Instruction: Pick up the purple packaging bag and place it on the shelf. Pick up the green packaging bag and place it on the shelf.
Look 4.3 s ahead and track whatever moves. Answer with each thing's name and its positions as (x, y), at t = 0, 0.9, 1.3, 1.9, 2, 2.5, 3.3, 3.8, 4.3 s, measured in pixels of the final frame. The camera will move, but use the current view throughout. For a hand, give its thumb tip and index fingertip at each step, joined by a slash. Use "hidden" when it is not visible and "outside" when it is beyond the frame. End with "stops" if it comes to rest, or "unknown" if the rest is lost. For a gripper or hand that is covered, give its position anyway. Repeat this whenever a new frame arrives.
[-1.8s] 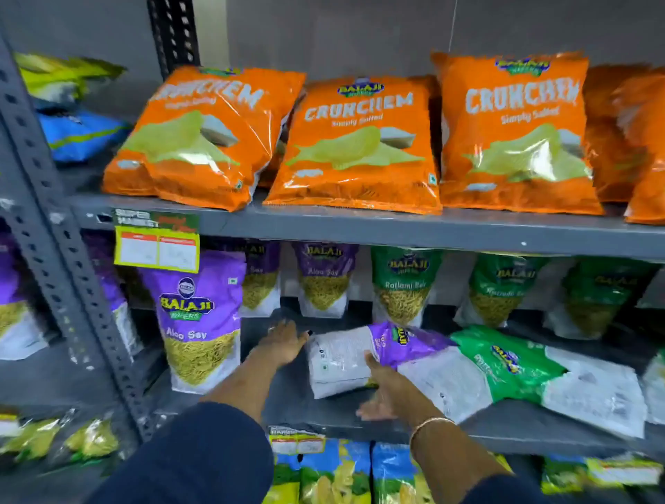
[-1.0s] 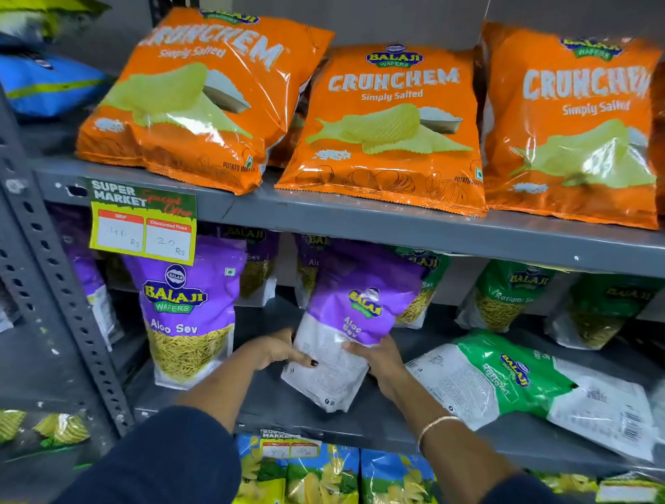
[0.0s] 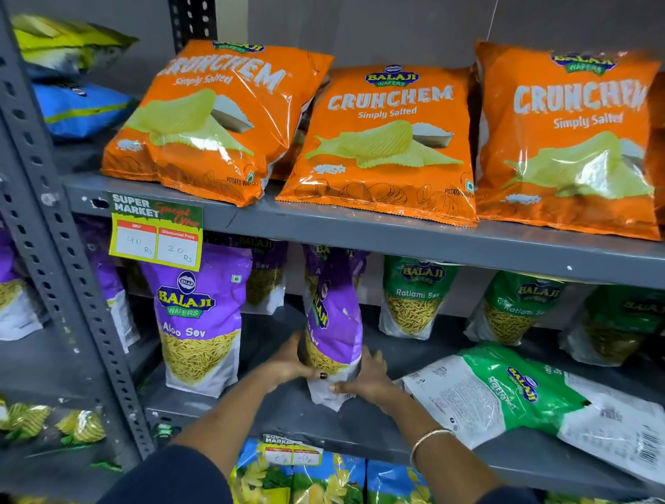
green Ratlami Sev bag: (490, 392) (490, 392) (481, 398) (458, 354) (455, 355) (457, 364) (458, 358) stops
green Ratlami Sev bag: (605, 424) (605, 424) (605, 424) (605, 424) (605, 424) (605, 424) (605, 424) (605, 424) (592, 412)
left hand: (321, 380)/(312, 335) (336, 402)/(310, 398) (434, 371)/(409, 355) (429, 403)/(394, 356) (428, 406)/(387, 355) (424, 410)/(418, 376) (438, 396)/(407, 352) (418, 430)/(403, 429) (569, 403)/(526, 415)
right hand: (329, 391)/(352, 347) (401, 350)/(418, 341) (483, 393)/(483, 416) (461, 403)/(490, 364) (459, 404)/(489, 360) (467, 433)/(477, 400) (469, 417)/(474, 371) (488, 416)/(494, 375) (607, 387)/(590, 372)

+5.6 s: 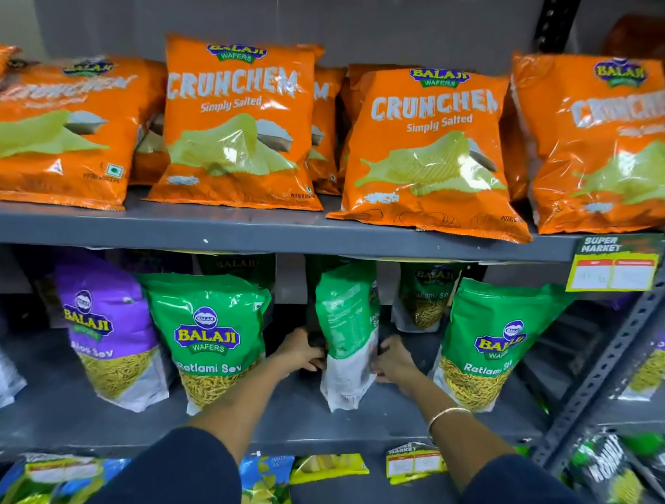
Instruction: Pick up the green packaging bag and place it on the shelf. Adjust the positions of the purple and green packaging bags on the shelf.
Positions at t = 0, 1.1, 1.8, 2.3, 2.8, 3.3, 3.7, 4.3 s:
green Ratlami Sev bag: (208, 341) (208, 341) (208, 341) (208, 341) (208, 341) (208, 341) (215, 345) (222, 340)
green Ratlami Sev bag: (348, 333) (375, 329) (360, 344) (342, 343) (356, 344) (363, 344) stops
left hand: (323, 354)/(320, 331) (363, 367)/(338, 331) (342, 389)/(322, 348) (328, 387)/(307, 348) (339, 384)/(319, 352) (289, 421)/(281, 427) (200, 396)/(189, 366) (102, 379)/(84, 356)
right hand: (374, 364)/(382, 352) (384, 373)/(399, 338) (367, 398)/(385, 360) (365, 287)/(379, 273) (358, 386)/(371, 351) (329, 425)/(350, 432) (228, 397)/(260, 362) (123, 409)/(160, 374)

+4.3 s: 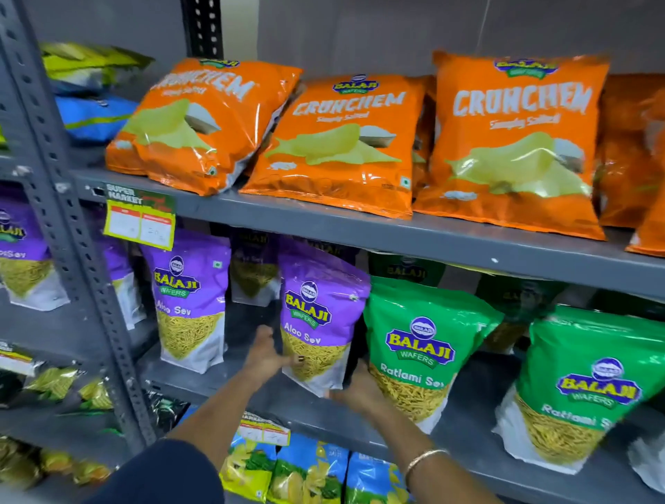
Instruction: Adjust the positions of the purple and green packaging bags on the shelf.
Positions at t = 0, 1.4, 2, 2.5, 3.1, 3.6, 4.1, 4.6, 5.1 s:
purple Aloo Sev bag: (317, 320) (292, 318) (281, 321) stops
green Ratlami Sev bag: (421, 353) (421, 353) (421, 353) (397, 352) stops
green Ratlami Sev bag: (587, 390) (587, 390) (587, 390) (587, 390) (587, 390) (587, 390) (557, 383) (558, 384) (552, 378)
left hand: (301, 361)/(283, 336) (273, 370)/(263, 337) (302, 411)/(278, 382) (383, 395)/(359, 349) (386, 399)/(360, 355) (527, 458)/(484, 400) (539, 434)/(486, 379) (537, 439)/(489, 390) (554, 454)/(498, 400)
right hand: (324, 394)/(345, 368) (290, 376)/(317, 351) (365, 451)/(373, 467) (402, 398)/(423, 362) (415, 294)/(427, 274) (596, 471)/(618, 442) (593, 374)/(653, 347) (622, 348)/outside (568, 437)/(590, 449)

